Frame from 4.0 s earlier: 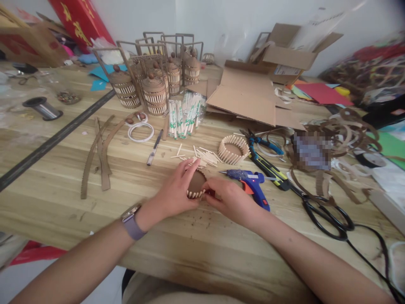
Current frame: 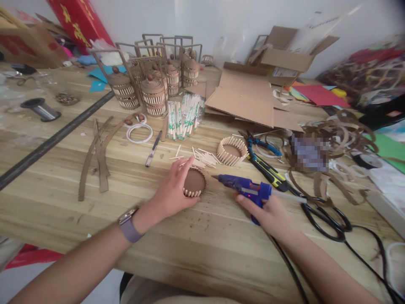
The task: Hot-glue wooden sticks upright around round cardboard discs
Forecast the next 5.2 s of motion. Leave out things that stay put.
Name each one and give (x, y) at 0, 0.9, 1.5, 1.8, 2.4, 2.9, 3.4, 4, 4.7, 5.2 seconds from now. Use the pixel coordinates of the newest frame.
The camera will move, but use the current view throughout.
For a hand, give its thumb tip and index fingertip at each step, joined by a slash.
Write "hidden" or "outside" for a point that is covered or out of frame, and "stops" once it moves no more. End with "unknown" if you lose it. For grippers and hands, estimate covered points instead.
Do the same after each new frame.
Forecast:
short wooden stick: hidden hidden (206, 156) (209, 178) (202, 193) (201, 193) (201, 193) (200, 194) hidden hidden
right hand: (235, 196)/(234, 196) (221, 170)/(220, 172) (210, 158)/(208, 160) (210, 180)/(210, 182) (205, 194)/(202, 196) (204, 192)/(201, 197) (202, 192)/(202, 197) (233, 185)/(240, 194) (250, 197)/(261, 197) (237, 206)/(236, 205)

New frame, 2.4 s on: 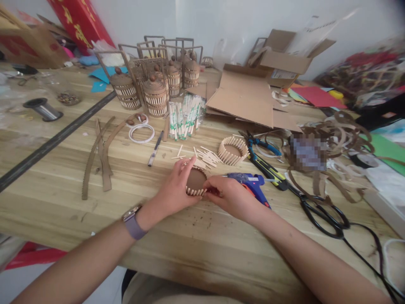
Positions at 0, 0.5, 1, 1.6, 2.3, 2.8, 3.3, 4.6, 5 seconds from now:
blue hot glue gun: (250, 181) (250, 181) (250, 181) (247, 182) (251, 181) (253, 194) (241, 204) (240, 204) (252, 184)
right hand: (207, 193)/(204, 195) (206, 191)/(204, 195) (204, 191)/(204, 196) (234, 184)/(241, 192) (251, 196)/(262, 195) (239, 204)/(238, 204) (232, 209)/(232, 209) (230, 210)/(230, 211) (240, 188)/(240, 201)

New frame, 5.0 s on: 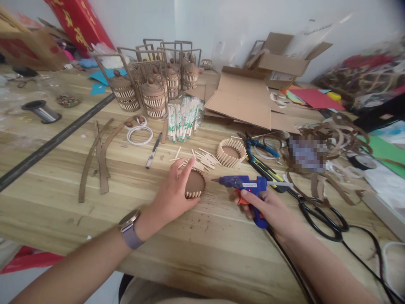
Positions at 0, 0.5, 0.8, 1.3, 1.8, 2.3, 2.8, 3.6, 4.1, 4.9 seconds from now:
short wooden stick: hidden hidden hidden hidden (204, 158) (210, 182) (204, 193) (200, 194) (201, 193) (198, 192)
right hand: (238, 190)/(238, 204) (245, 188)/(261, 209) (244, 184)/(251, 195) (209, 164)/(205, 165) (207, 164)/(205, 164) (214, 186)/(212, 186) (208, 192)/(206, 196) (202, 193)/(204, 199) (205, 192)/(201, 191) (245, 197)/(256, 201)

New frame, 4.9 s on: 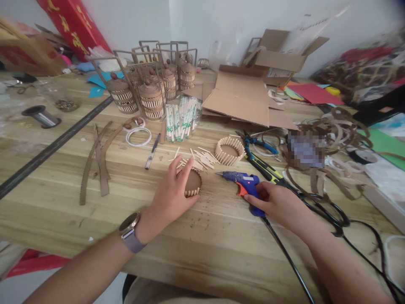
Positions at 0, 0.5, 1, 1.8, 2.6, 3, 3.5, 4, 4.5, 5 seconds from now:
blue hot glue gun: (246, 182) (254, 179) (245, 195) (236, 200) (236, 200) (236, 200) (235, 200) (234, 201) (238, 195) (242, 195)
right hand: (245, 195)/(256, 199) (243, 198)/(246, 197) (230, 205)/(232, 208) (227, 207)/(224, 207) (226, 206)/(223, 206) (226, 206)/(224, 206) (226, 206)/(225, 207) (226, 206)/(224, 206) (227, 201)/(222, 197) (232, 203)/(233, 206)

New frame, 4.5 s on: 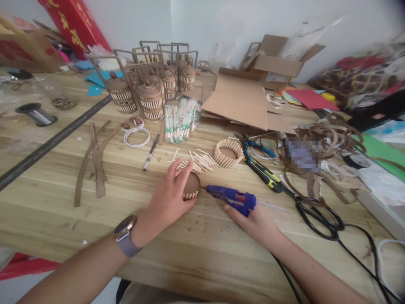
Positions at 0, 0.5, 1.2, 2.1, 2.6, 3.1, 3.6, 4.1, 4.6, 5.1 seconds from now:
blue hot glue gun: (237, 198) (241, 198) (235, 200) (233, 201) (238, 207) (234, 209) stops
short wooden stick: hidden hidden hidden hidden hidden hidden hidden (209, 171) (202, 191) (199, 192)
right hand: (225, 204)/(220, 200) (230, 206)/(231, 209) (225, 206)/(220, 204) (224, 207)/(217, 201) (231, 212)/(242, 227) (234, 194)/(243, 200) (206, 168)/(205, 170) (215, 173)/(210, 174) (208, 186)/(203, 191) (200, 190)/(195, 191)

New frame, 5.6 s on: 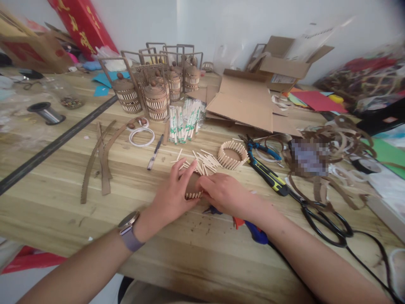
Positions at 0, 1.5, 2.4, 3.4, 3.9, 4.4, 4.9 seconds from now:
blue hot glue gun: (238, 216) (234, 205) (240, 203) (237, 206) (236, 206) (244, 198) (233, 211)
right hand: (203, 190)/(200, 194) (246, 220)/(250, 215) (227, 213)/(225, 210) (227, 212)/(226, 215) (227, 212)/(225, 214) (229, 203)/(226, 203) (228, 214)/(244, 230)

